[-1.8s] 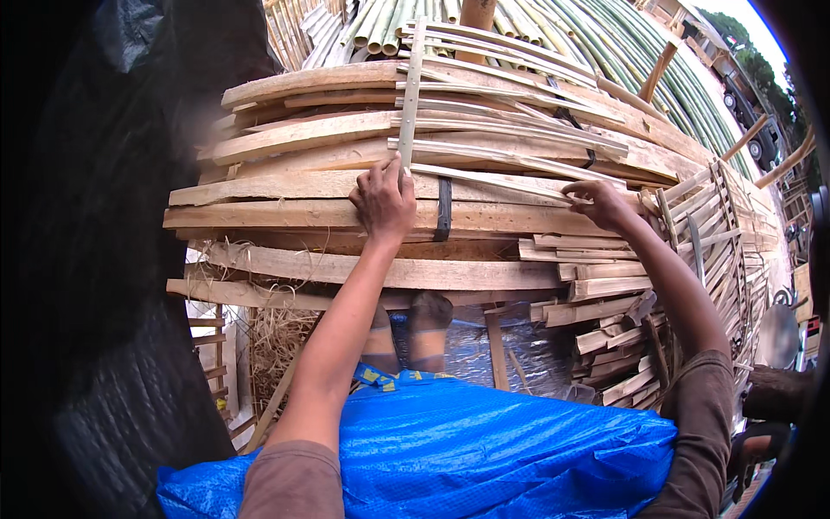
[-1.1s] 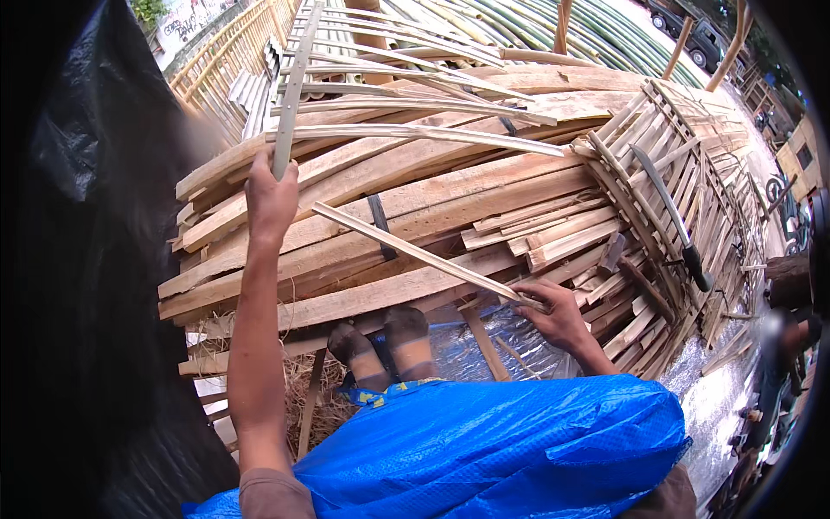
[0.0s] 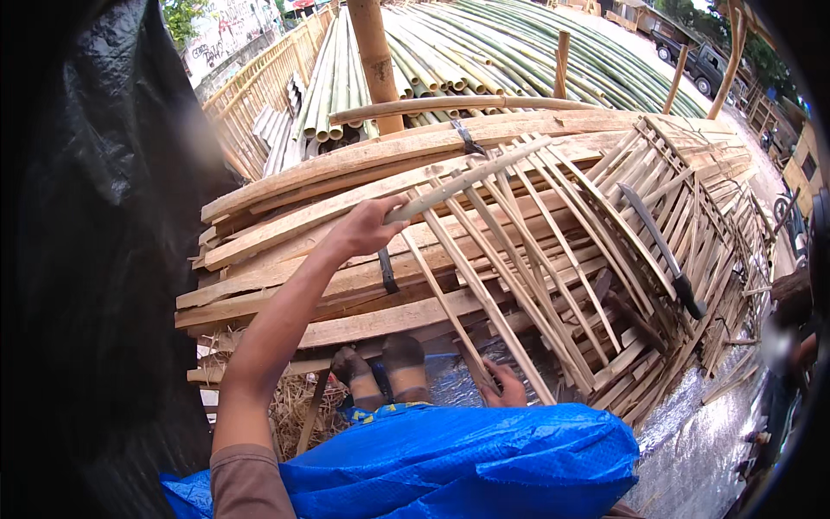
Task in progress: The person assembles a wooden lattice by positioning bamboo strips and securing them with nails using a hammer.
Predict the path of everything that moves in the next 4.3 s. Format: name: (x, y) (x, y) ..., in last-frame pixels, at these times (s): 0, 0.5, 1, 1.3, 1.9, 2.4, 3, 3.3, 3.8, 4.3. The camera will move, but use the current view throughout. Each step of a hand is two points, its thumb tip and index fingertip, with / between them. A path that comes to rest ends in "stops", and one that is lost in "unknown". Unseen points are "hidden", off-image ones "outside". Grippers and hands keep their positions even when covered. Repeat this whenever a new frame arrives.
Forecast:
bamboo lattice panel: (532, 253) (500, 254) stops
thin bamboo strip: (447, 309) (421, 286) (418, 295) (420, 303) (419, 303) (416, 301) (415, 300) (415, 299) (413, 298) (410, 294)
left hand: (406, 225)/(407, 204) (377, 231)/(375, 212) (378, 232)/(372, 217) (388, 237)/(368, 216) (389, 243)/(370, 222) (388, 243)/(367, 219) (388, 247)/(370, 225) (388, 248)/(369, 226) (392, 253)/(366, 227) (395, 256)/(366, 226)
right hand: (481, 385)/(485, 360) (454, 365)/(453, 336) (458, 376)/(456, 346) (452, 380)/(452, 348) (450, 382)/(447, 354) (452, 381)/(447, 351) stops

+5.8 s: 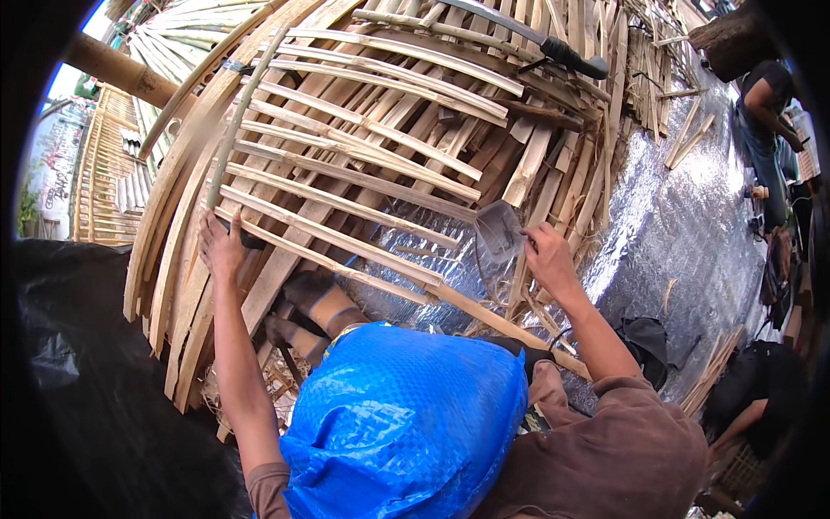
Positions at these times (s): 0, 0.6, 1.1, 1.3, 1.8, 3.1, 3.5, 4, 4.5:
right hand: (527, 243)/(523, 232) (506, 247)/(509, 245) (506, 246)/(505, 241) (493, 249)/(497, 247) (510, 228)/(510, 235) (501, 253)/(502, 244) (501, 240)/(501, 230) (503, 251)/(507, 250) (501, 251)/(504, 249)

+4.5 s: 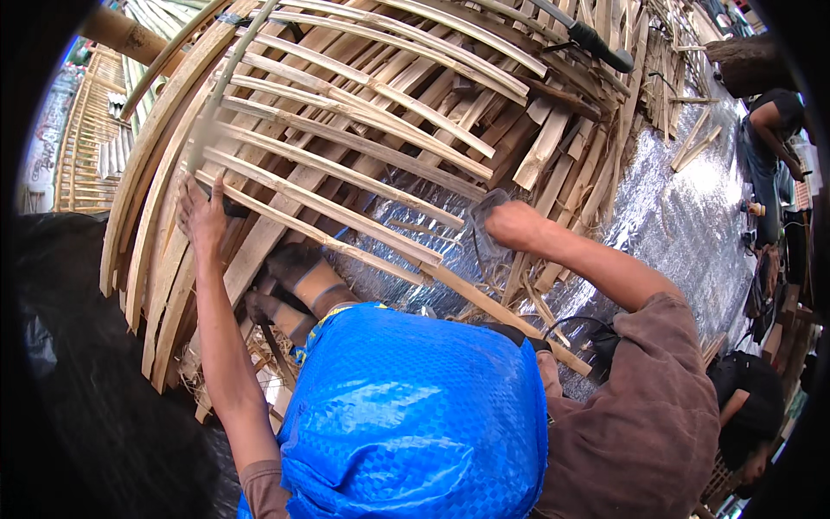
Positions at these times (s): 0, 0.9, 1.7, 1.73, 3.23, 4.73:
bamboo lattice panel: (357, 113) (358, 112) (331, 115) (323, 116) (311, 100) (333, 84)
small nail: hidden hidden (126, 151) (126, 151) (190, 171) (187, 174)
right hand: (499, 233)/(502, 231) (502, 234)/(502, 229) (114, 119)/(107, 131) (124, 130)/(118, 138) (187, 161)/(186, 165) (191, 172)/(189, 171)

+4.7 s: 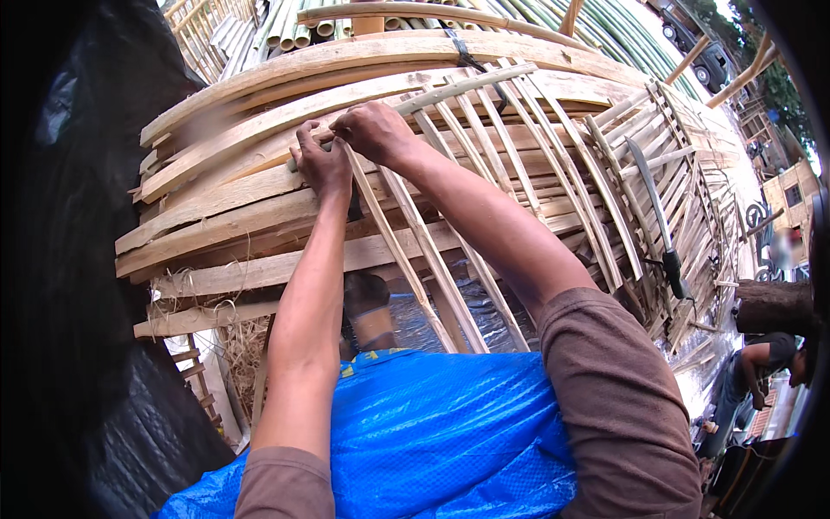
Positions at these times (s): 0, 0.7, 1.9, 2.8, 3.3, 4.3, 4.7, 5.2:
bamboo lattice panel: (506, 179) (494, 202) (492, 201) (498, 196) (487, 199) (489, 211) stops
wooden-handled hammer: (633, 299) (633, 299) (625, 314) (640, 179) (364, 99) (381, 129) stops
right hand: (339, 133)/(336, 129) (660, 253)/(661, 238) (634, 345)/(642, 331) (629, 257)/(641, 252) (369, 128)/(394, 137) (404, 166)/(425, 162) stops

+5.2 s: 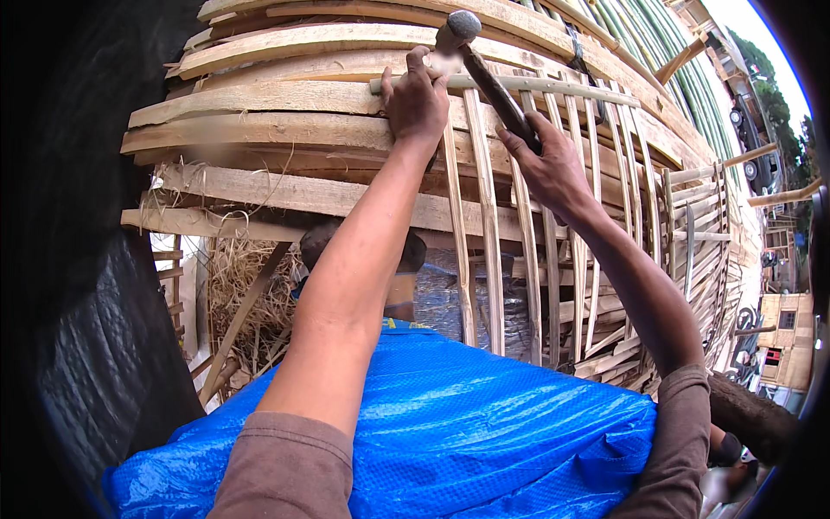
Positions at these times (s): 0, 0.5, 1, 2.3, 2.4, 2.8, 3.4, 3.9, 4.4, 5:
bamboo lattice panel: (551, 215) (550, 219) (550, 220) (553, 219) (552, 219) (549, 218) (551, 217) (577, 201) (575, 199) (569, 193)
wooden-handled hammer: (490, 84) (483, 99) (485, 101) (489, 97) (486, 95) (489, 86) (512, 62) (489, 107) (485, 111) (494, 111)
left hand: (445, 78)/(424, 52) (447, 77)/(424, 53) (444, 77)/(423, 53) (447, 77)/(426, 56) (446, 75)/(425, 54) (445, 78)/(423, 58) (448, 79)/(422, 55) (441, 79)/(423, 63) (439, 82)/(427, 74) (445, 82)/(434, 78)
right hand: (501, 133)/(522, 145) (497, 143)/(515, 149) (497, 144)/(513, 154) (498, 134)/(513, 147) (497, 134)/(512, 146) (499, 132)/(513, 142) (514, 107)/(520, 127) (499, 142)/(512, 156) stops

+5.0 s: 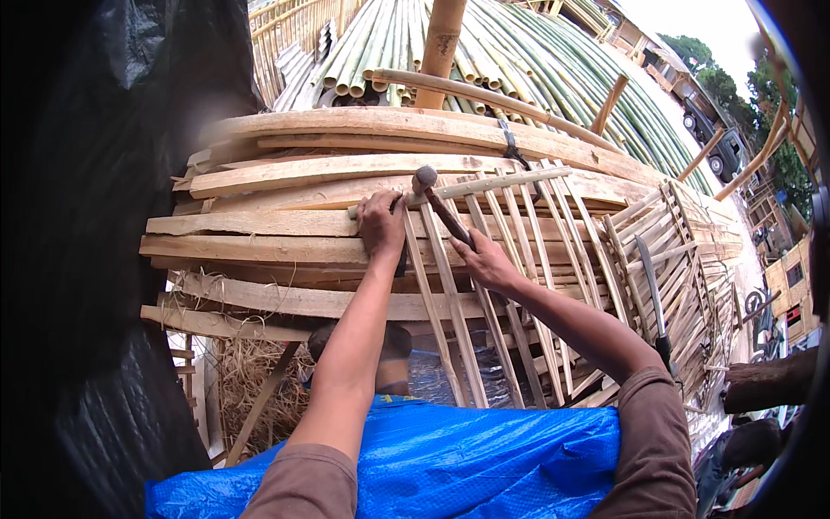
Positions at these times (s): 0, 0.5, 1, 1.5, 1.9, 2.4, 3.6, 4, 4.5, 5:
bamboo lattice panel: (521, 266) (519, 273) (517, 273) (518, 271) (516, 275) (514, 276) (520, 281) (518, 282) stops
wooden-handled hammer: (446, 215) (435, 197) (433, 212) (434, 191) (436, 209) (434, 190) (429, 206) (436, 203) (422, 202) (433, 205)
left hand: (405, 198)/(396, 196) (405, 197)/(400, 196) (406, 197)/(400, 196) (408, 199)/(399, 195) (414, 217)/(396, 192) stops
right hand: (453, 240)/(468, 249) (444, 231)/(460, 243) (444, 235)/(462, 245) (443, 223)/(460, 235) (448, 234)/(464, 244) (444, 222)/(461, 230) (444, 229)/(457, 232) (446, 226)/(458, 229) (443, 226)/(457, 226) (456, 229)/(468, 232)

